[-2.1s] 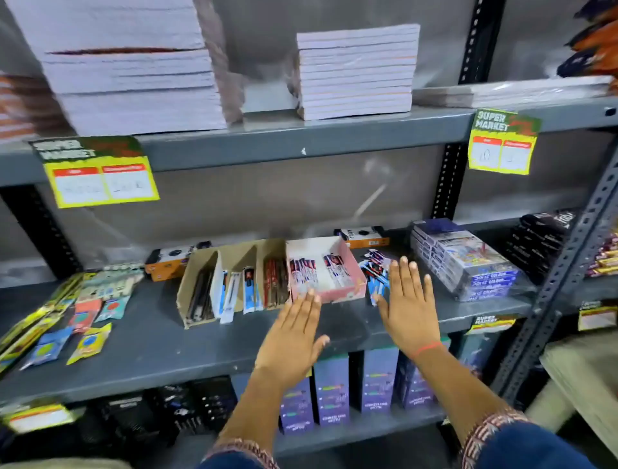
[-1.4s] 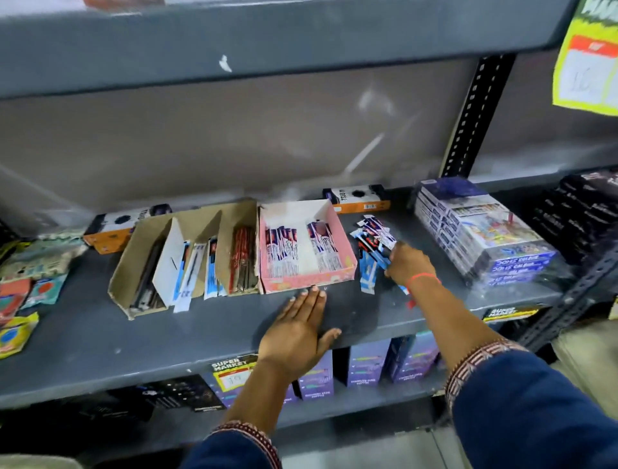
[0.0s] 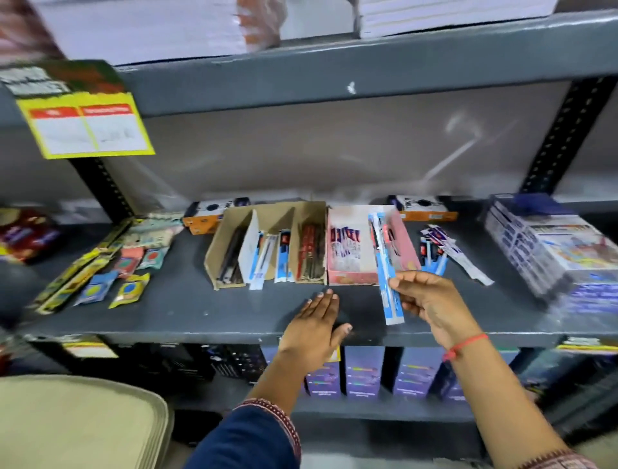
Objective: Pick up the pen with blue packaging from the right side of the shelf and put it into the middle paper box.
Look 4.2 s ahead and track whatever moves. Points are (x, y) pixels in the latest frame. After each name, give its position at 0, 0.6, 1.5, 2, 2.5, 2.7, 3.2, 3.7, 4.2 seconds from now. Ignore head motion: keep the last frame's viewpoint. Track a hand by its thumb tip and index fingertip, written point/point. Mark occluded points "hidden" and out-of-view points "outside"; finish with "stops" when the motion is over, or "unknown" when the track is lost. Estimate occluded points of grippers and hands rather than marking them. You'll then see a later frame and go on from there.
pen in blue packaging: (386, 268) (276, 257) (278, 248) (281, 256) stops
pen in blue packaging: (440, 263) (440, 263) (440, 263) (440, 263) (448, 265) (449, 268) (454, 273) (452, 247) (433, 242)
left hand: (346, 321)/(335, 288) (251, 314)/(246, 285) (245, 315)/(242, 293) (337, 318)/(334, 290) (383, 320)/(380, 288) stops
right hand: (386, 282)/(391, 281) (280, 263)/(269, 250) (273, 254)/(271, 254) (380, 250)/(380, 234) (456, 276)/(462, 270) (456, 273)/(459, 273) (453, 273)/(455, 276) (460, 254)/(453, 253) (428, 265)/(431, 257)

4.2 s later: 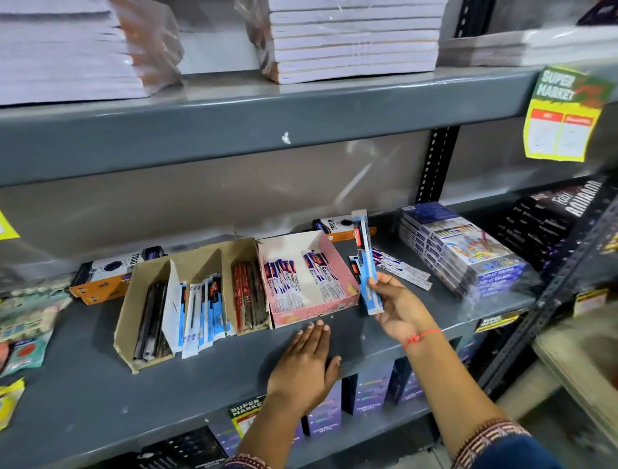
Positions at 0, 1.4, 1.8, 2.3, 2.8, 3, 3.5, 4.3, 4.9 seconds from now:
pen in blue packaging: (366, 263) (194, 318) (206, 304) (209, 300) (218, 308) stops
pen in blue packaging: (356, 271) (356, 271) (356, 271) (356, 271) (356, 271) (358, 272) (360, 276) (360, 255) (266, 293)
left hand: (338, 352)/(325, 317) (170, 395)/(161, 362) (148, 398)/(142, 363) (145, 417)/(146, 389) (185, 413)/(179, 392) (239, 394)/(228, 367) (333, 338)/(322, 311) (332, 341)/(322, 313) (271, 368)/(260, 341)
right hand: (366, 285)/(368, 278) (214, 345)/(204, 336) (218, 323)/(213, 318) (216, 325)/(215, 317) (261, 300)/(256, 274) (336, 292)/(338, 272) (369, 290)/(374, 286) (358, 280)/(362, 277) (279, 319)/(280, 309)

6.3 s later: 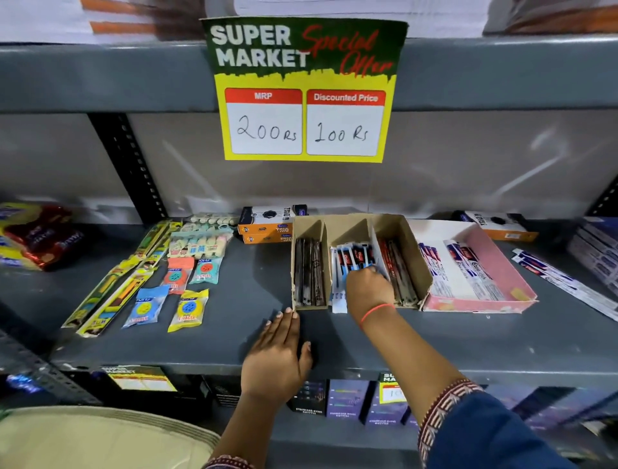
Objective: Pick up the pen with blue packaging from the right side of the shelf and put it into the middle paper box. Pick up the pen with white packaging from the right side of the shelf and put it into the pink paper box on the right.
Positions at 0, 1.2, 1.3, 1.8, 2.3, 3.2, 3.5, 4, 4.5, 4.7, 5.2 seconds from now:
pen in white packaging: (567, 278) (567, 278) (567, 278) (554, 273) (578, 252) (516, 255) (467, 261) (470, 270) stops
pen in white packaging: (566, 287) (566, 287) (566, 287) (566, 287) (566, 287) (566, 287) (566, 287) (566, 287) (549, 291) (547, 298) (557, 242)
left hand: (303, 344)/(291, 331) (489, 355)/(471, 314) (489, 351)/(471, 313) (490, 360)/(464, 335) (486, 354)/(469, 314) (481, 355)/(460, 314) (464, 353)/(444, 313) (466, 371)/(446, 341) (463, 355)/(448, 314) stops
right hand: (366, 286)/(359, 277) (558, 282)/(553, 260) (579, 283)/(575, 269) (584, 289)/(574, 288) (580, 270)/(580, 265) (509, 279)/(522, 274) (481, 271)/(472, 267) (491, 269)/(483, 273) (581, 302)/(568, 295) (566, 304)/(559, 306) (549, 262)/(559, 256)

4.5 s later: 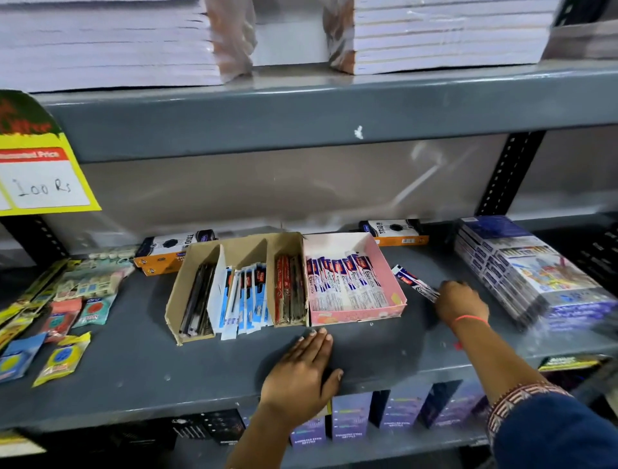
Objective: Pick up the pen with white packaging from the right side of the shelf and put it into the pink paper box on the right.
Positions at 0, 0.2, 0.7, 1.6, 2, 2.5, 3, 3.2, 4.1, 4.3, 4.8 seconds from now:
pen in white packaging: (428, 291) (428, 299) (404, 250) (360, 277) (356, 276) (364, 279) stops
left hand: (340, 367)/(330, 327) (340, 365)/(331, 326) (340, 365)/(330, 326) (338, 363)/(327, 326) (337, 362)/(328, 327) (260, 375)/(254, 340) (196, 387)/(194, 361) (193, 385)/(192, 362) (186, 381)/(192, 367) stops
right hand: (451, 299)/(446, 293) (441, 303)/(439, 304) (399, 269)/(401, 263) (364, 279)/(354, 280) (365, 276)/(355, 279) (274, 284)/(267, 280) (221, 335)/(237, 316) (225, 331)/(237, 314) (242, 316)/(245, 302) (243, 319)/(255, 297) (241, 315)/(250, 292)

